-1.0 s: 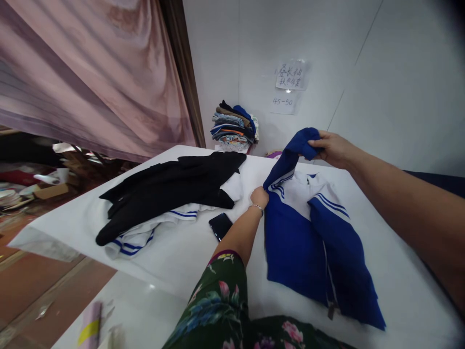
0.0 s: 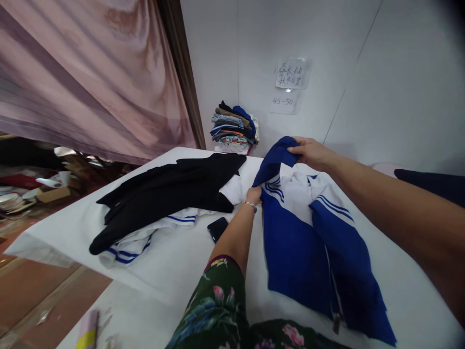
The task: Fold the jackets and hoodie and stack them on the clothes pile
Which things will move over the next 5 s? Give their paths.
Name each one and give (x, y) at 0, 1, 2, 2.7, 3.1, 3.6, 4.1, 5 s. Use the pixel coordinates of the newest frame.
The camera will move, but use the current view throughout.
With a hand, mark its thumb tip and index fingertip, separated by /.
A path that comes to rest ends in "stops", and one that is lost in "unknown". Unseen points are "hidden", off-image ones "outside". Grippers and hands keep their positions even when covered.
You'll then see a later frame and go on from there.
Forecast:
blue and white track jacket: (318, 247) (318, 243) (334, 255) (335, 249) (337, 244) (333, 241) (332, 247) (298, 257)
right hand: (286, 151)/(283, 146) (286, 145)/(284, 140) (367, 114)/(364, 105) unknown

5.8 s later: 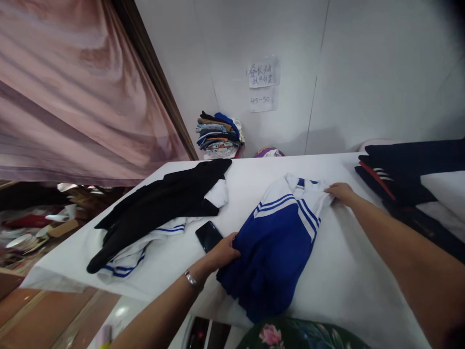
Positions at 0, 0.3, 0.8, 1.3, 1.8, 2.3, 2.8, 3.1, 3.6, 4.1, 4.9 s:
blue and white track jacket: (278, 240) (293, 235) (296, 235) (295, 234) (301, 238) (306, 238) (307, 240) (305, 241) stops
left hand: (238, 256)/(245, 237) (238, 221)/(248, 214) (252, 219)/(260, 206) (271, 236)/(269, 221) (274, 239)/(272, 223) (276, 239)/(272, 225) (234, 217)/(226, 210) (233, 216)/(230, 217) (236, 229)/(233, 239) (233, 242)/(229, 255) (264, 240)/(249, 225)
right hand: (328, 190)/(331, 190) (384, 230)/(392, 233) (385, 230)/(380, 219) (367, 218)/(368, 222) (319, 217)/(318, 200) (312, 227)/(313, 215) (315, 226)/(315, 213) (315, 233)/(308, 218) (312, 236)/(304, 224) stops

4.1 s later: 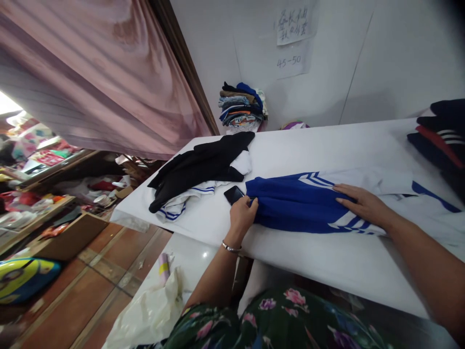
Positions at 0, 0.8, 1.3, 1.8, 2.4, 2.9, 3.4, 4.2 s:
blue and white track jacket: (328, 203) (327, 203) (320, 202) (323, 202) (337, 202) stops
left hand: (256, 199)/(253, 209) (285, 201)/(271, 189) (284, 201)/(272, 188) (285, 201)/(273, 189) (277, 190)/(269, 182) (268, 182)/(259, 178) (272, 177)/(266, 182) (266, 192)/(255, 171)
right hand: (338, 200)/(330, 190) (334, 199)/(328, 190) (354, 179)/(360, 172) (337, 189)/(337, 178) (299, 212)/(297, 197) (299, 213)/(297, 199) (299, 214)/(297, 199) (275, 210)/(275, 191)

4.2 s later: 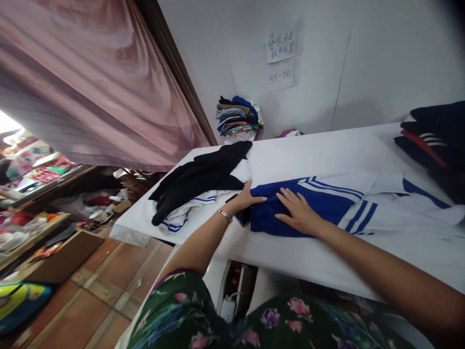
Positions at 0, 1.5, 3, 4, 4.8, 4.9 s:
blue and white track jacket: (338, 206) (316, 208) (361, 206) (360, 204) (355, 202) (355, 203)
left hand: (267, 199)/(255, 179) (253, 198)/(243, 178) (432, 166)/(401, 165) (342, 168)/(341, 169) stops
right hand: (277, 216)/(276, 197) (293, 208)/(292, 192) (435, 190)/(386, 185) (449, 187)/(427, 182) (409, 204)/(421, 192) (417, 206)/(420, 194)

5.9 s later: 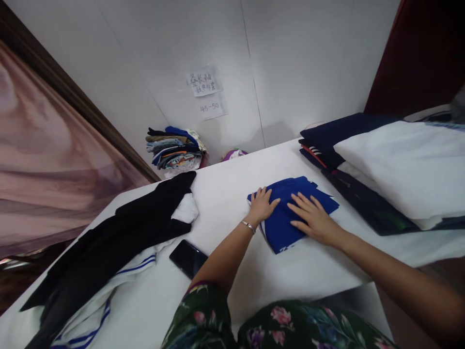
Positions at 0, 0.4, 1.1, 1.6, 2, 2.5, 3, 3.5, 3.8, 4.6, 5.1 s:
blue and white track jacket: (291, 211) (292, 212) (289, 211) (290, 213) (292, 212) (281, 212) (280, 214) (280, 215) (279, 215) (281, 217) (277, 219)
left hand: (279, 200)/(272, 191) (284, 203)/(274, 193) (275, 204)/(266, 195) (282, 211)/(269, 199) (261, 210)/(251, 205) (253, 209)/(242, 195) (266, 246)/(263, 233) (262, 250)/(261, 243) (246, 226)/(243, 222) (254, 212)/(257, 212) (251, 213)/(253, 210)
right hand: (292, 221)/(285, 205) (298, 197)/(300, 184) (292, 193)/(294, 181) (288, 190)/(289, 183) (316, 186)/(320, 186) (304, 205)/(304, 205) (288, 190)/(287, 182) (284, 193)/(284, 190) (285, 195)/(285, 189) (333, 246)/(323, 244) (320, 225)/(306, 226)

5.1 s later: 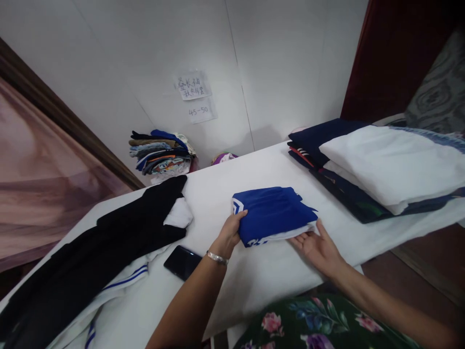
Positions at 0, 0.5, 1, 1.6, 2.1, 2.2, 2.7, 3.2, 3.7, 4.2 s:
blue and white track jacket: (273, 215) (270, 231) (268, 232) (266, 232) (266, 233) (266, 233) (269, 217) (290, 162) (338, 98) (330, 127)
left hand: (248, 211)/(250, 209) (250, 238)/(243, 227) (250, 239)/(243, 229) (250, 240)/(243, 231) (249, 240)/(243, 231) (249, 240)/(243, 231) (248, 227)/(242, 216) (267, 173)/(259, 164) (309, 113)/(306, 115) (317, 136)/(309, 136)
right hand: (313, 218)/(300, 220) (296, 205)/(294, 211) (288, 200)/(295, 208) (287, 206)/(288, 207) (283, 205)/(284, 197) (284, 207)/(284, 201) (289, 186)/(290, 183) (315, 132)/(317, 128) (369, 70)/(379, 64) (330, 116)/(335, 111)

